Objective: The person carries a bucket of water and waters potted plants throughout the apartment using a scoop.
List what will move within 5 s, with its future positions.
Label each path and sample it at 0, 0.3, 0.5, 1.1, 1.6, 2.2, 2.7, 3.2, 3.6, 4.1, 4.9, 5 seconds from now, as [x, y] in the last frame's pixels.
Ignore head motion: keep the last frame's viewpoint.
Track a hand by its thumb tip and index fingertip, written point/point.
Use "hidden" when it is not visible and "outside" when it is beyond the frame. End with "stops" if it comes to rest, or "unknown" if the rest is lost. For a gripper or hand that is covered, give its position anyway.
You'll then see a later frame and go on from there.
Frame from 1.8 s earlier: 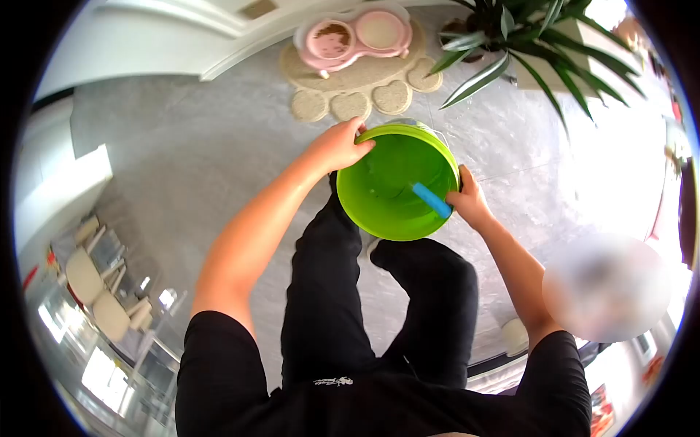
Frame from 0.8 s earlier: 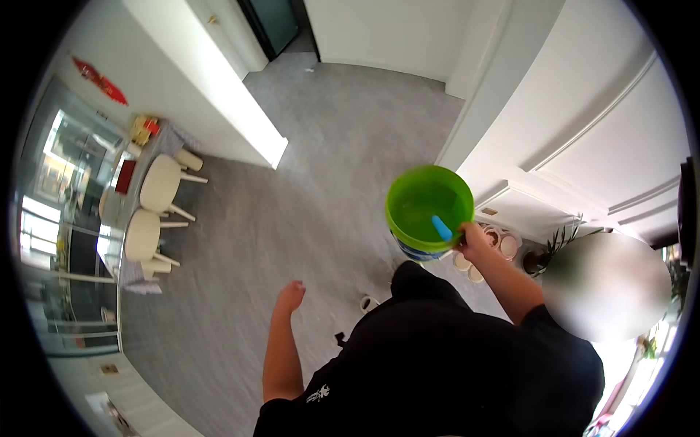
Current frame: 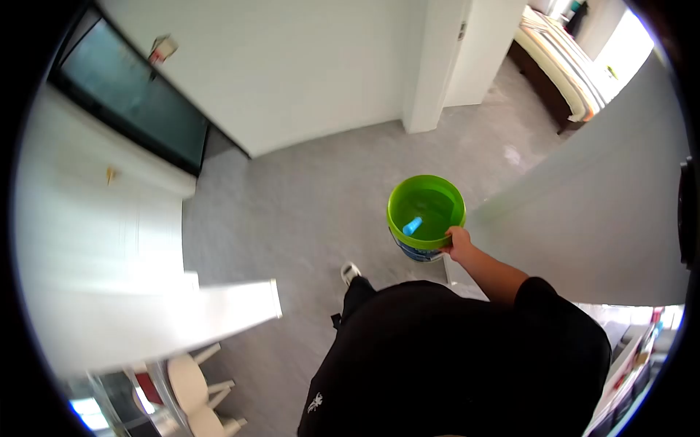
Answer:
green plastic bucket: [425, 216] [446, 185] [453, 170] [529, 137] [581, 139] [634, 156] [650, 155] [654, 140] [653, 127] [651, 114] [641, 97] [640, 95]
left hand: [323, 362]/[325, 365] [260, 204]/[260, 207] [304, 148]/[304, 149] [446, 78]/[445, 80] [505, 87]/[500, 87] [595, 86]/[593, 86] [590, 107]/[588, 106] [630, 101]/[629, 101] [614, 115]/[611, 115] [623, 96]/[622, 96] [627, 99]/[626, 100] [623, 88]/[622, 88]
right hand: [445, 226]/[444, 224] [466, 191]/[468, 193] [468, 175]/[473, 181] [536, 143]/[534, 149] [588, 142]/[586, 146] [639, 156]/[636, 159] [655, 156]/[653, 158] [660, 142]/[658, 144] [659, 130]/[658, 131] [657, 118]/[657, 118] [646, 99]/[645, 100] [645, 97]/[644, 98]

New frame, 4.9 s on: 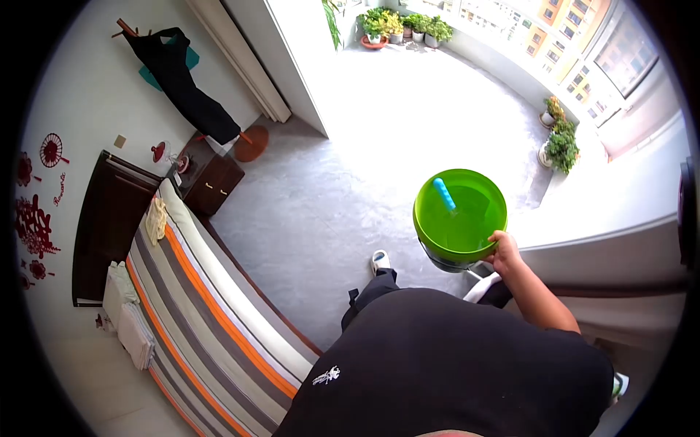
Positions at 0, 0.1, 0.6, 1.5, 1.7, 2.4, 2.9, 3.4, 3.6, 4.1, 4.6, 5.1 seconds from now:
green plastic bucket: [459, 217] [464, 190] [450, 83] [383, 55] [378, 61] [385, 66] stops
clear scoop with blue handle: [452, 206] [452, 206] [452, 206] [452, 206] [452, 206] [452, 206] [379, 61] [384, 59] [379, 63] [380, 59] [384, 46] [361, 25]
left hand: [323, 376]/[322, 377] [309, 324]/[307, 324] [344, 137]/[343, 139] [375, 40]/[373, 42] [382, 49]/[380, 50] [378, 51]/[376, 52] [376, 51]/[374, 52] [377, 52]/[376, 53] [378, 52]/[377, 53] [376, 51]/[374, 51] [333, 28]/[329, 25] [313, 36]/[311, 33]
right hand: [491, 235]/[488, 229] [494, 201]/[491, 198] [468, 76]/[471, 78] [393, 46]/[395, 46] [390, 52]/[390, 53] [393, 52]/[392, 52] [376, 60]/[376, 64] [387, 61]/[389, 61] [389, 63]/[390, 64] [389, 58]/[389, 60] [393, 47]/[394, 47] [372, 23]/[373, 24]

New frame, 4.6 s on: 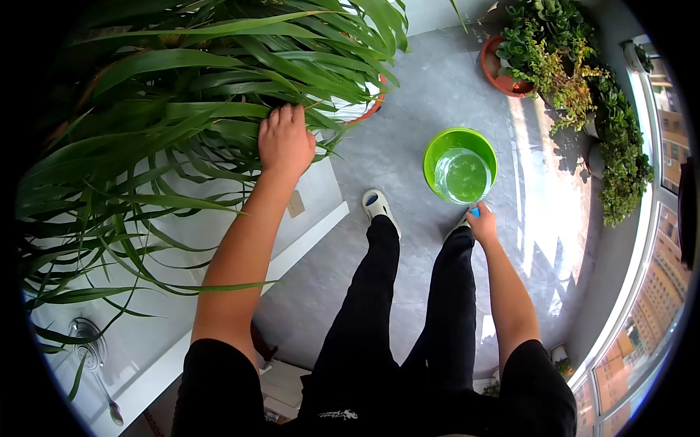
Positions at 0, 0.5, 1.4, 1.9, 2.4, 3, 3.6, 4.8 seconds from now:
clear scoop with blue handle: [463, 179] [398, 184] [253, 143] [254, 133] [252, 125] [257, 127] [416, 188] [451, 168]
left hand: [302, 130]/[295, 103] [243, 139]/[246, 109] [229, 118]/[239, 112] [214, 117]/[242, 116] [212, 119]/[239, 120] [215, 119]/[240, 116] [298, 113]/[290, 95] [312, 51]/[316, 32]
right hand: [467, 213]/[472, 208] [409, 235]/[418, 229] [274, 159]/[283, 155] [272, 122]/[283, 127] [277, 105]/[286, 95] [291, 109]/[293, 102] [444, 222]/[450, 210] [454, 179]/[456, 179]

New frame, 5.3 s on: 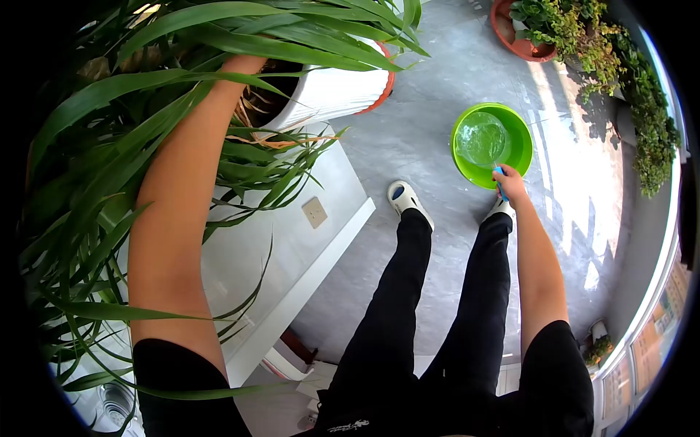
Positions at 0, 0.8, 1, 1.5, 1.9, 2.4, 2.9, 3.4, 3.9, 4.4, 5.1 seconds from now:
clear scoop with blue handle: [483, 143] [308, 104] [289, 83] [267, 92] [276, 87] [294, 108] [278, 106] [454, 132] [506, 151] [487, 142] [460, 141]
left hand: [285, 38]/[282, 26] [238, 51]/[238, 46] [230, 58]/[230, 56] [240, 63]/[238, 48] [199, 54]/[211, 36] [193, 74]/[210, 50] [276, 105]/[259, 64] [281, 132]/[288, 98] [235, 151]/[231, 118] [235, 147]/[226, 112] [229, 148]/[224, 112]
right hand: [493, 172]/[492, 169] [326, 181]/[337, 154] [274, 154]/[290, 118] [261, 155]/[271, 111] [271, 145]/[278, 106] [295, 139]/[293, 103] [277, 185]/[293, 152] [458, 205]/[462, 181] [523, 188]/[522, 175] [492, 161]/[494, 157] [471, 169]/[471, 164]

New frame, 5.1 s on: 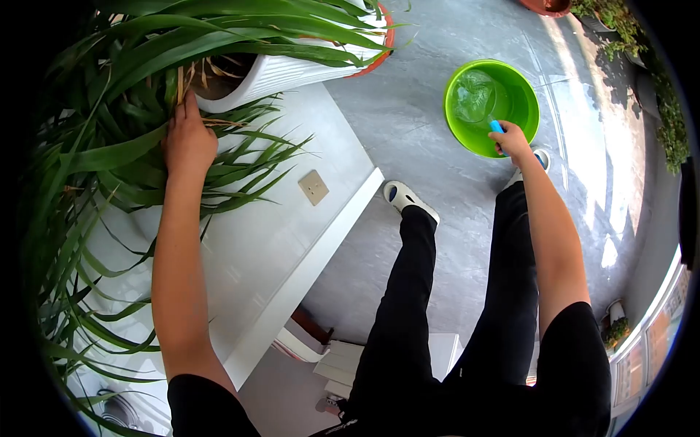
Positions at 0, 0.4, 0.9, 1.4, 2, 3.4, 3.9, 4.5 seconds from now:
clear scoop with blue handle: [476, 99] [479, 113] [242, 186] [183, 153] [187, 134] [507, 105] [494, 101] [483, 100]
left hand: [200, 125]/[190, 87] [186, 128]/[181, 86] [186, 102]/[182, 87] [155, 102]/[161, 99] [152, 103]/[168, 98] unknown
right hand: [491, 132]/[491, 126] [508, 162]/[508, 147] [332, 210]/[324, 182] [214, 123]/[225, 123] [228, 82]/[236, 101] [530, 139]/[531, 131] [510, 116]/[512, 110] [511, 123]/[505, 116]

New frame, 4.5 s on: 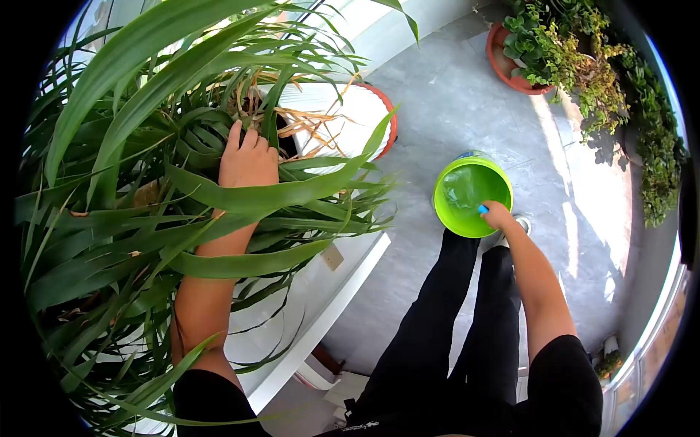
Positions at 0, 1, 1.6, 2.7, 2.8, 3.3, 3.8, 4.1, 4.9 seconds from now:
clear scoop with blue handle: [464, 192] [313, 67] [268, 90] [270, 111] [271, 110] [286, 88] [487, 116] [511, 211] [480, 183]
left hand: [273, 163]/[264, 154] [283, 173]/[277, 131] [281, 157]/[274, 155] [285, 171]/[279, 145] [285, 171]/[280, 146] [285, 179]/[275, 154] [285, 146]/[277, 143] [358, 148]/[355, 106] [468, 216]/[462, 197]
right hand: [485, 212]/[482, 204] [367, 115]/[365, 93] [282, 120]/[289, 102] [283, 165]/[280, 140] [283, 165]/[280, 138] [296, 147]/[305, 115] [489, 186]/[494, 163] [524, 254]/[526, 234] [489, 200]/[491, 192]

